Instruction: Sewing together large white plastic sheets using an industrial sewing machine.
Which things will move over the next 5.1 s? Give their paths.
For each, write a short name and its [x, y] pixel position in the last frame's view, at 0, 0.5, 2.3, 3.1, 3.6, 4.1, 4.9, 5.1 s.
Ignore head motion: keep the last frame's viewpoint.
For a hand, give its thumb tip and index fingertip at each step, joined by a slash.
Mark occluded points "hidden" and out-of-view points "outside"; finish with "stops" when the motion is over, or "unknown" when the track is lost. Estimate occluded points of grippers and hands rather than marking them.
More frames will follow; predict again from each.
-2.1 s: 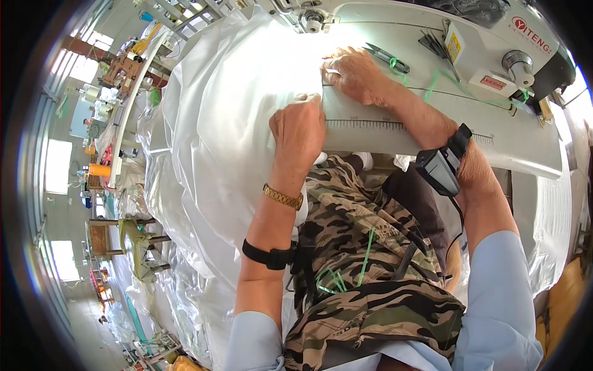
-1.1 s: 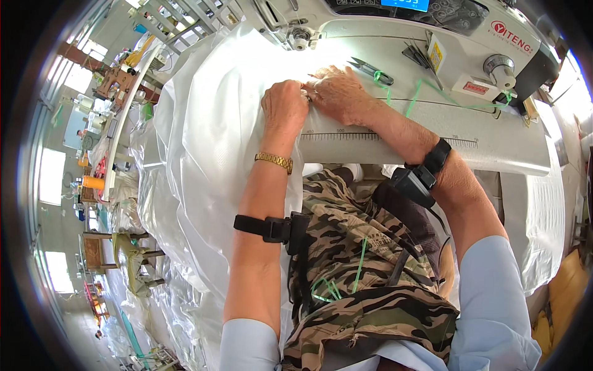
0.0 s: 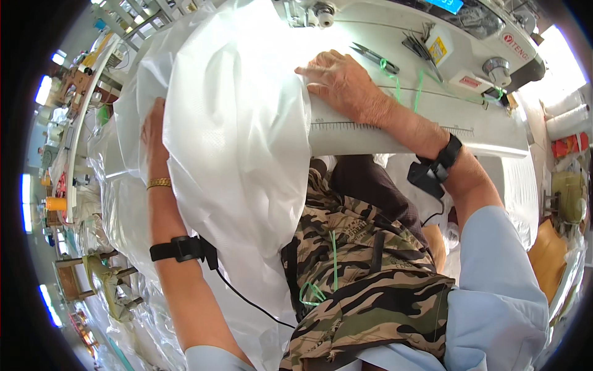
large white plastic sheet: [236, 139] [213, 168] [132, 231] [210, 240] [214, 243] [222, 243] [230, 212] [214, 205]
left hand: [174, 110]/[167, 105] [128, 236]/[130, 236] unknown
right hand: [308, 86]/[299, 71] [321, 58]/[316, 56] [243, 193]/[241, 169] [283, 243]/[273, 251] [265, 266]/[277, 267] [278, 242]/[281, 239] [379, 203]/[360, 192] [358, 208]/[353, 217]

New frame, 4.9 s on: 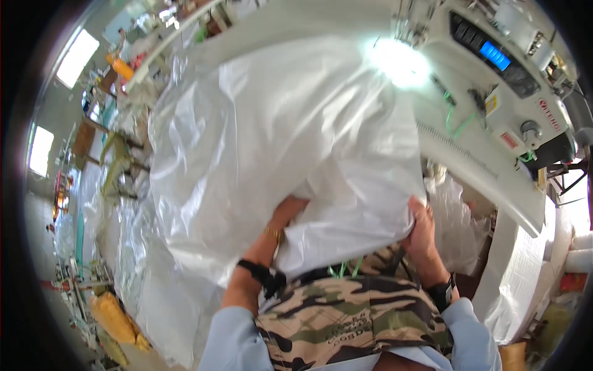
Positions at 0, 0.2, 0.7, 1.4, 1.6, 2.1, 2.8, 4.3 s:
large white plastic sheet: [287, 153] [280, 139] [253, 145] [290, 150] [280, 149] [292, 131] [301, 144] [290, 138]
left hand: [313, 198]/[305, 203] [263, 176]/[260, 173] [157, 198]/[156, 196] [240, 229]/[238, 220] [237, 226]/[241, 217] [272, 210]/[260, 198] [186, 133]/[192, 116] [184, 114]/[190, 109]
right hand: [411, 199]/[399, 188] [392, 196]/[385, 202] [374, 200]/[374, 210] [345, 200]/[345, 193] [325, 167]/[321, 167] [267, 151]/[255, 159] [289, 158]/[283, 157] [259, 154]/[250, 150]

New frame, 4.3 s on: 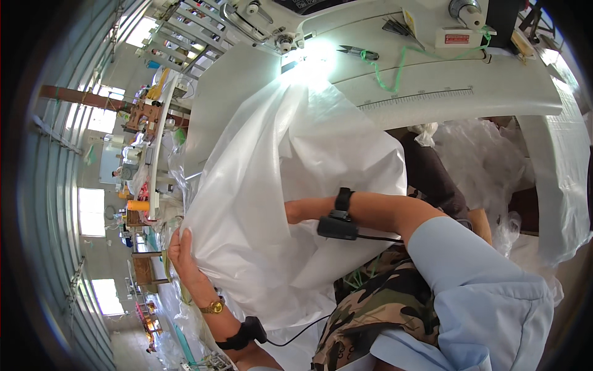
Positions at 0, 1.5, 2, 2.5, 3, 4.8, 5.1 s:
large white plastic sheet: [273, 190] [265, 209] [302, 196] [311, 203] [306, 204] [305, 200] [304, 198]
left hand: [185, 231]/[188, 223] [174, 271]/[163, 263] [288, 280]/[280, 277] [234, 311]/[234, 300] [272, 296]/[272, 291] [244, 235]/[250, 240] [262, 235]/[262, 241]
right hand: [262, 216]/[255, 217] [286, 248]/[275, 250] [285, 243]/[291, 247] [297, 245]/[306, 255] [299, 247]/[306, 244] [282, 241]/[277, 241] [295, 252]/[309, 250]

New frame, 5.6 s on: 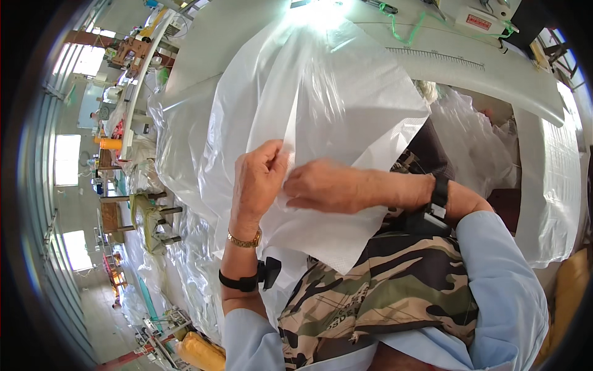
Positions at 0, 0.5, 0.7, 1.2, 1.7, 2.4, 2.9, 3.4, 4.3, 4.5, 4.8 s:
large white plastic sheet: [301, 125] [304, 133] [306, 134] [305, 117] [309, 113] [311, 119] [303, 104] [283, 100] [234, 78] [242, 101] [261, 105]
left hand: [286, 153]/[284, 153] [278, 136]/[279, 146] [282, 139]/[279, 149] [306, 144]/[301, 157] [294, 137]/[296, 153] [279, 127]/[286, 131] [315, 121]/[315, 128] [324, 128]/[321, 134] [255, 110]/[255, 106] [285, 153]/[284, 150] [304, 151]/[305, 147]
right hand: [296, 198]/[302, 189] [338, 128]/[340, 133] [327, 146]/[341, 148] [308, 177]/[318, 167] [299, 195]/[304, 182] [371, 112]/[371, 95] [379, 135]/[382, 135] [337, 171]/[350, 167] [230, 131]/[227, 116] [265, 139]/[260, 121] [326, 96]/[317, 78]

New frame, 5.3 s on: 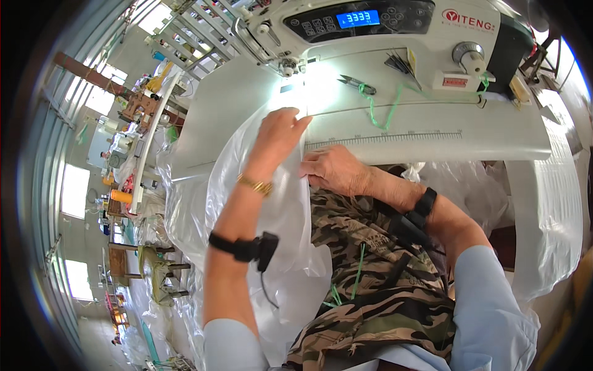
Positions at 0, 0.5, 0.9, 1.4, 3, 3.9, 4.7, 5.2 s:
large white plastic sheet: [273, 204] [228, 189] [231, 190] [234, 190] [246, 189] [287, 200] [290, 199] [268, 208]
left hand: [303, 121]/[293, 124] [303, 105]/[300, 110] [303, 106]/[301, 113] [294, 109]/[296, 104] [303, 105]/[304, 101] [303, 106]/[300, 102] [297, 108]/[294, 105] [312, 239]/[301, 236]
right hand: [310, 181]/[307, 174] [309, 177]/[306, 172] [311, 177]/[307, 172] [314, 96]/[308, 84] [323, 100]/[308, 96] [310, 106]/[313, 103] [312, 130]/[317, 128] [339, 220]/[340, 211]

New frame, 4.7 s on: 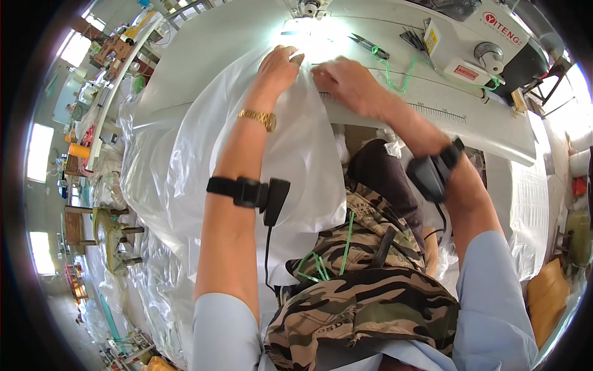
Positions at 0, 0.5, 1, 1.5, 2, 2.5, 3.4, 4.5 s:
large white plastic sheet: [273, 153] [248, 160] [254, 174] [248, 175] [250, 165] [256, 157] [247, 153] [228, 174]
left hand: [302, 54]/[296, 52] [297, 201]/[287, 195] [292, 206]/[288, 195] [298, 199]/[293, 198] [288, 192]/[295, 197] [260, 181]/[259, 185] [266, 190]/[266, 192] [271, 204]/[273, 197]
right hand: [318, 78]/[321, 78] [325, 183]/[326, 174] [353, 195]/[353, 192] [308, 205]/[319, 200] [297, 224]/[301, 214] [344, 194]/[353, 194] [295, 212]/[299, 203] [297, 107]/[297, 100]

